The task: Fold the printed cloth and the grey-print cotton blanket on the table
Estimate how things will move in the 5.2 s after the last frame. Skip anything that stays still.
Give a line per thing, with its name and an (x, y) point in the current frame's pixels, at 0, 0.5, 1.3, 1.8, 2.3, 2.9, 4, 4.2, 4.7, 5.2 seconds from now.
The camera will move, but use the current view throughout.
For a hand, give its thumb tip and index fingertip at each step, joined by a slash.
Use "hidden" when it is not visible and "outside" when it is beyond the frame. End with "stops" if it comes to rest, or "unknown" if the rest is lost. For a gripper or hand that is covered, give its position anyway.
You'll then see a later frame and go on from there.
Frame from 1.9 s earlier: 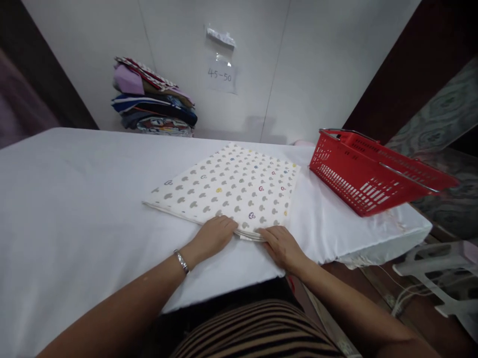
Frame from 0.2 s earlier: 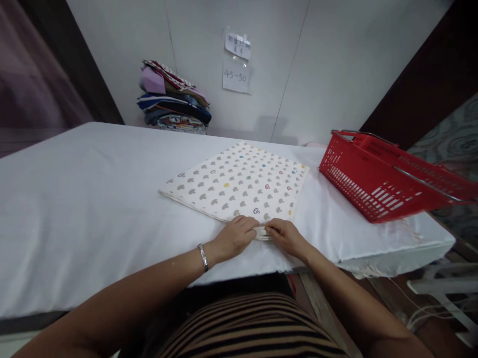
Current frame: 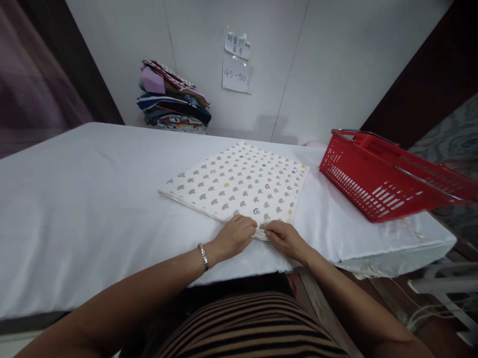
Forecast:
left hand: (252, 233)/(252, 237) (252, 232)/(254, 234) (254, 232)/(255, 235) (255, 233)/(252, 235) (254, 234)/(257, 231) (231, 220)/(235, 222) (227, 221)/(228, 226) (222, 225)/(222, 230) (226, 223)/(230, 225) (228, 224)/(229, 228)
right hand: (267, 233)/(261, 234) (267, 233)/(265, 239) (268, 235)/(259, 233) (263, 239)/(258, 228) (257, 237)/(255, 233) (257, 228)/(257, 230) (259, 228)/(256, 226) (259, 229)/(254, 226) (260, 235)/(256, 233) (245, 233)/(236, 223)

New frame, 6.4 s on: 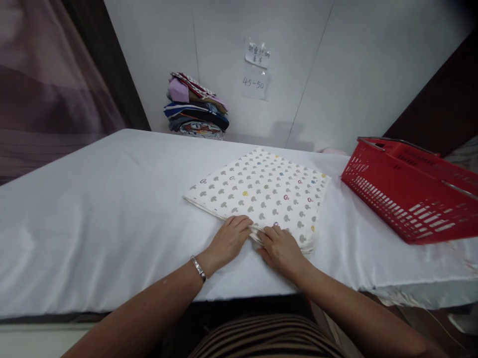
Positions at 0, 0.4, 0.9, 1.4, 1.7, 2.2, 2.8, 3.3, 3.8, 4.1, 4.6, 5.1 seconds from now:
right hand: (258, 246)/(260, 238) (260, 245)/(258, 244) (261, 241)/(257, 228) (258, 242)/(258, 239) (260, 240)/(262, 243) (258, 244)/(257, 237) (254, 236)/(258, 242) (258, 238)/(257, 241) (257, 249)/(254, 236) (287, 249)/(280, 238) (294, 252)/(290, 249) (296, 251)/(291, 250)

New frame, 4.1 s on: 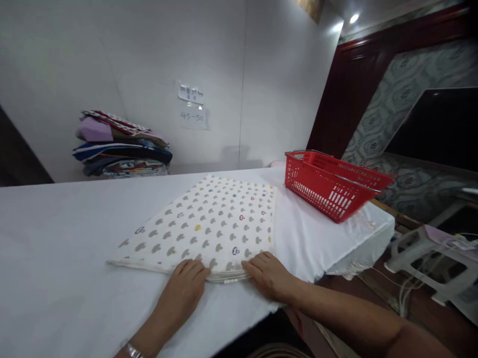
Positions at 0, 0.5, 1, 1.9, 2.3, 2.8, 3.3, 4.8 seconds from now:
left hand: (201, 277)/(212, 275) (198, 276)/(210, 276) (204, 278)/(221, 270) (156, 282)/(165, 271) (109, 268)/(113, 262) (101, 264)/(112, 263) (100, 259)/(111, 255) (115, 274)/(128, 273)
right hand: (251, 275)/(242, 266) (258, 275)/(255, 273) (259, 273)/(255, 274) (229, 275)/(217, 274) (227, 276)/(217, 276) (228, 276)/(217, 277) (226, 274)/(210, 269) (220, 279)/(204, 276)

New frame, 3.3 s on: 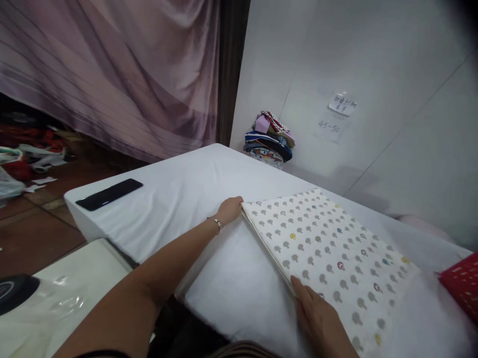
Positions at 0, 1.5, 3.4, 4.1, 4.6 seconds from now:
left hand: (239, 205)/(242, 207) (242, 222)/(246, 226) unknown

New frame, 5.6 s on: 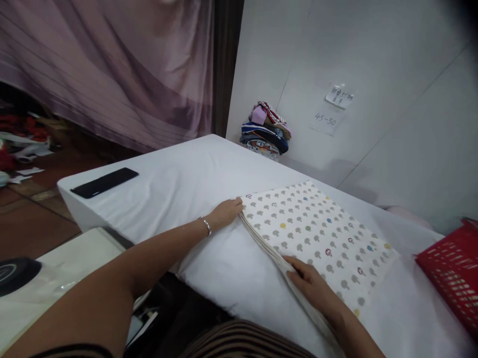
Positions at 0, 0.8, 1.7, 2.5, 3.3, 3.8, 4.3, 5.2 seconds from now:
left hand: (238, 210)/(239, 214) (248, 228)/(249, 232) (244, 230)/(252, 231) (251, 233)/(258, 234) (261, 239)/(264, 241) (271, 248)/(271, 250) (268, 246)/(269, 252) (262, 257)/(265, 263)
right hand: (289, 272)/(279, 257) (292, 270)/(280, 255) (295, 265)/(282, 250) (300, 258)/(285, 246) (302, 259)/(292, 239) (301, 260)/(286, 247) (299, 271)/(285, 259) (284, 290)/(279, 285)

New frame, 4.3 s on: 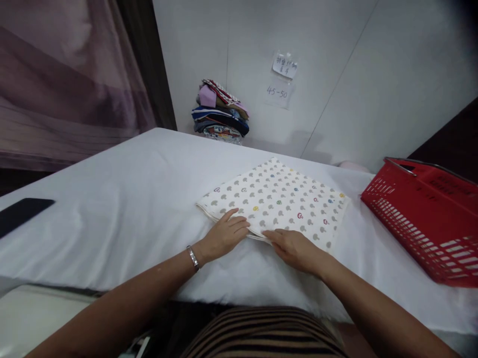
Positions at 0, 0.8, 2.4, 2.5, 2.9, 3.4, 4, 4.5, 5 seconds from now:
white blanket with grey mushroom print: (279, 202) (278, 205) (267, 209) (266, 209) (276, 207) (294, 205) (297, 203) (296, 206) (296, 209)
left hand: (244, 232)/(246, 236) (242, 244)/(246, 247) unknown
right hand: (276, 244)/(262, 237) (268, 264)/(263, 261) (340, 193)/(343, 194) (339, 192)/(343, 195) (347, 178)/(349, 178) (340, 194)/(344, 186) (311, 251)/(301, 238) (285, 252)/(279, 248) (281, 246)/(277, 248)

